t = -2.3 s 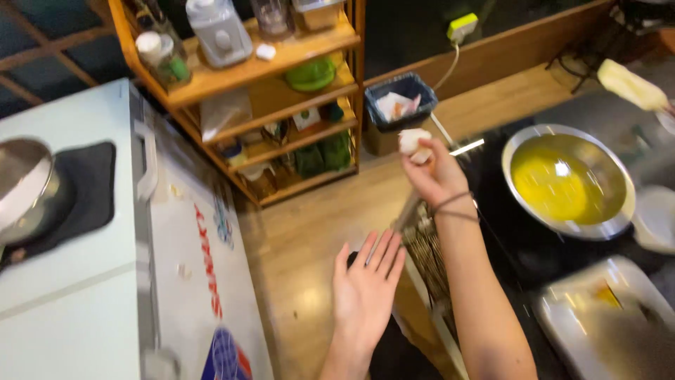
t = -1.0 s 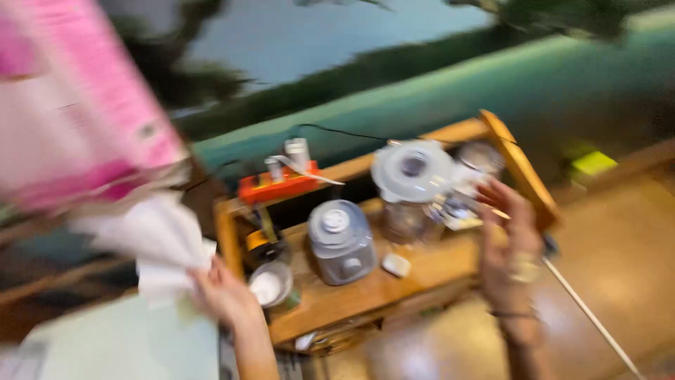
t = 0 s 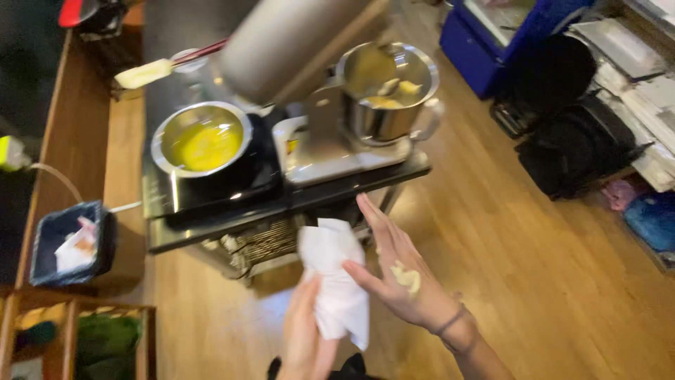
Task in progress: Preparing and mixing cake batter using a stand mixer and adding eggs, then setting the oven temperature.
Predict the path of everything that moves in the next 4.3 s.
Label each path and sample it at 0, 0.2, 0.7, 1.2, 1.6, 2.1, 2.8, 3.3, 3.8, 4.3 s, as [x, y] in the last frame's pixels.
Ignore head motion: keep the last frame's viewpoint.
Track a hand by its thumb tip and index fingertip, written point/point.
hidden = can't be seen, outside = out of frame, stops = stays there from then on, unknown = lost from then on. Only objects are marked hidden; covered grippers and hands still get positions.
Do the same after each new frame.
white paper tissue: [335, 280] [341, 194] [440, 107] [439, 65] [441, 58] [440, 59] [457, 15] [401, 57] [369, 81] [379, 82]
left hand: [314, 279]/[329, 258] [319, 211]/[318, 195] [393, 94]/[384, 96] [394, 69]/[386, 72] [395, 65]/[389, 71] [397, 65]/[393, 74] [444, 61]/[436, 57] [445, 67]/[446, 64] [471, 107]/[478, 106] [471, 108]/[479, 107]
right hand: [347, 267]/[364, 199] [465, 181]/[460, 163] [395, 68]/[388, 62] [343, 118]/[344, 117] [344, 128]/[343, 135] [353, 107]/[345, 106] [449, 33]/[428, 52] [373, 78]/[368, 84] [359, 95]/[355, 110] [376, 89]/[371, 94]

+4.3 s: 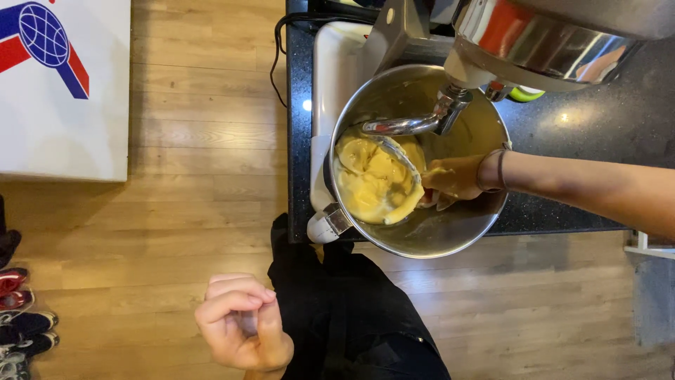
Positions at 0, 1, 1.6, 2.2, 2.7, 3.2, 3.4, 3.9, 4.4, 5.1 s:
white paper tissue: [435, 201] [423, 225] [428, 189] [417, 225] [414, 231] [455, 185] [489, 182] [433, 193] [429, 187] [426, 181]
left hand: [268, 291]/[249, 298] [277, 286]/[264, 291] [281, 287]/[269, 291] [272, 281]/[260, 284] [267, 276]/[256, 277] [277, 271]/[264, 277] [273, 273]/[259, 279] [285, 271]/[266, 272] [264, 275]/[244, 282] [235, 279]/[211, 283]
right hand: [434, 207]/[430, 200] [438, 215]/[407, 222] [431, 223]/[407, 225] [418, 217]/[426, 198] [413, 228]/[413, 215] [464, 187]/[461, 175] [499, 187]/[494, 167] [438, 168]/[443, 153] [403, 228]/[409, 201] [425, 197]/[424, 187]

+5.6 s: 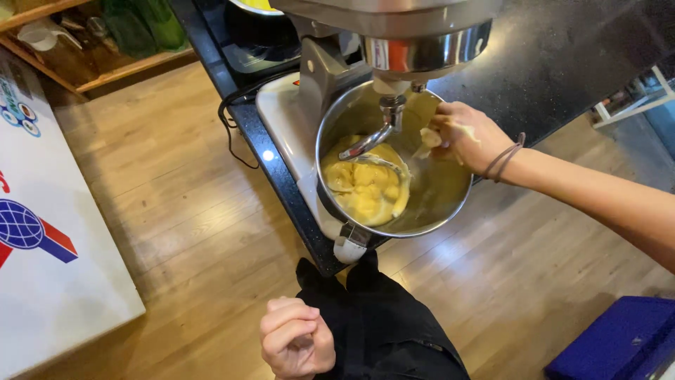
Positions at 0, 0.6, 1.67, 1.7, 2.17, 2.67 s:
white paper tissue: [429, 140] [417, 180] [425, 196] [425, 196] [454, 155] [445, 165]
left hand: [321, 310]/[307, 321] [324, 307]/[306, 323] [314, 291]/[289, 314] [315, 291]/[291, 314] [361, 288]/[338, 300] [416, 225]/[385, 188]
right hand: [435, 158]/[430, 136] [412, 167]/[413, 167] [424, 201]/[421, 186] [425, 202]/[422, 186] [464, 166]/[448, 145] [458, 195]/[446, 150]

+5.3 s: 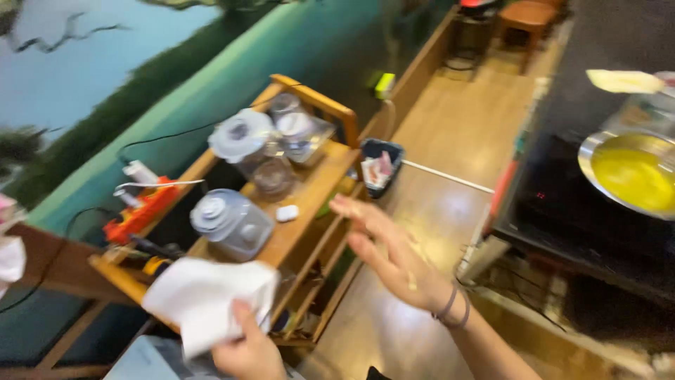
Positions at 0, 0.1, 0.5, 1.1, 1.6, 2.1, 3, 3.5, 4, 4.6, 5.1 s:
white paper tissue: [211, 299] [338, 257] outside outside outside outside outside outside outside outside outside
left hand: [256, 299]/[247, 299] [352, 285]/[352, 281] outside outside outside outside outside outside outside outside outside
right hand: [358, 237]/[348, 200] [417, 280]/[405, 234] outside outside outside outside outside outside outside outside outside

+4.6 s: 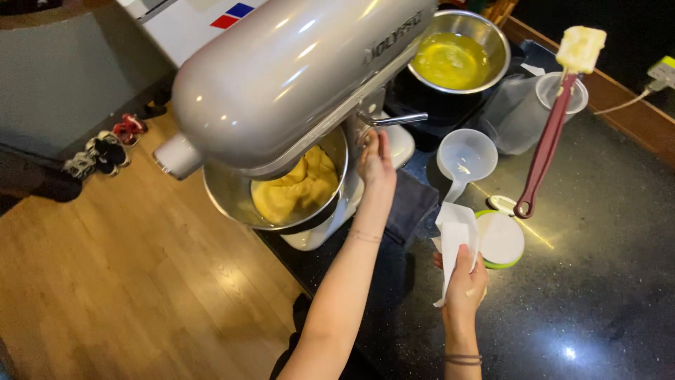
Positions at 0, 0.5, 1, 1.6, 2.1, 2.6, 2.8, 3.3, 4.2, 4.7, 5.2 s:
white paper tissue: [457, 243] [446, 240] [438, 234] [427, 269] [348, 337] [242, 356] [190, 352] [349, 291] [408, 329] [325, 297] [315, 300]
white spatula with maroon handle: [555, 120] [555, 120] [555, 120] [555, 120] [555, 120] [555, 120] [555, 120] [555, 120] [521, 224] [463, 192] [454, 214]
left hand: [372, 134]/[373, 131] [383, 129]/[372, 147] [386, 152]/[394, 143] [412, 214]/[422, 216] [342, 329]/[346, 310] [232, 353]/[236, 341] [185, 353]/[207, 329] [352, 261]/[364, 259] [413, 278]/[414, 311] [354, 265]/[354, 254] [342, 278]/[343, 252]
right hand: [465, 246]/[454, 241] [453, 246]/[442, 242] [443, 237]/[440, 230] [428, 278]/[428, 278] outside/[392, 359] [287, 369]/[304, 347] [219, 329]/[233, 301] [416, 328]/[455, 321] outside [519, 228]/[513, 173] [529, 250]/[514, 201]

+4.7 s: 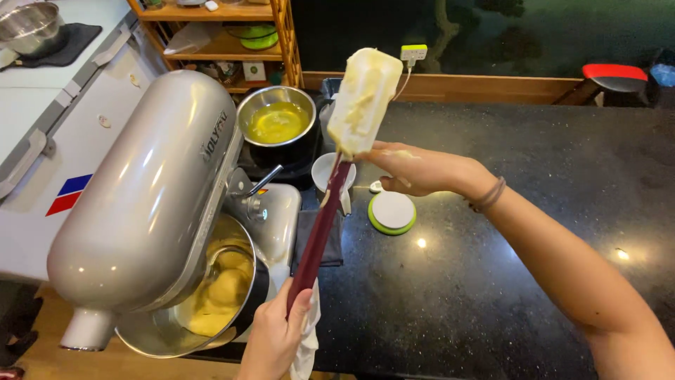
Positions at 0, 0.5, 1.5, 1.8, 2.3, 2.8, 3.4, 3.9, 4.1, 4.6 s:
white paper tissue: [306, 336] [303, 350] [276, 360] [286, 365] [313, 335] [296, 332] [315, 334] [332, 360] [359, 330] [392, 266]
white spatula with maroon handle: [335, 188] [344, 206] [334, 212] [347, 224] [347, 199] [338, 199] [342, 201] [337, 207] [336, 203] [391, 164]
left hand: [307, 292]/[305, 287] [309, 313]/[298, 295] [289, 314]/[293, 299] [295, 326]/[296, 330] [315, 294]/[317, 293] [304, 289]/[305, 285] [318, 292]/[319, 293] [314, 309]/[324, 332] [332, 274]/[346, 298] [396, 259]/[395, 254]
right hand: [382, 185]/[352, 157] [397, 193]/[368, 172] [391, 173]/[371, 163] [382, 180]/[368, 172] [387, 151]/[370, 132] [366, 187]/[352, 163] [348, 167]/[340, 166] [361, 162]/[354, 163] [379, 187]/[357, 206] [391, 222]/[384, 217]

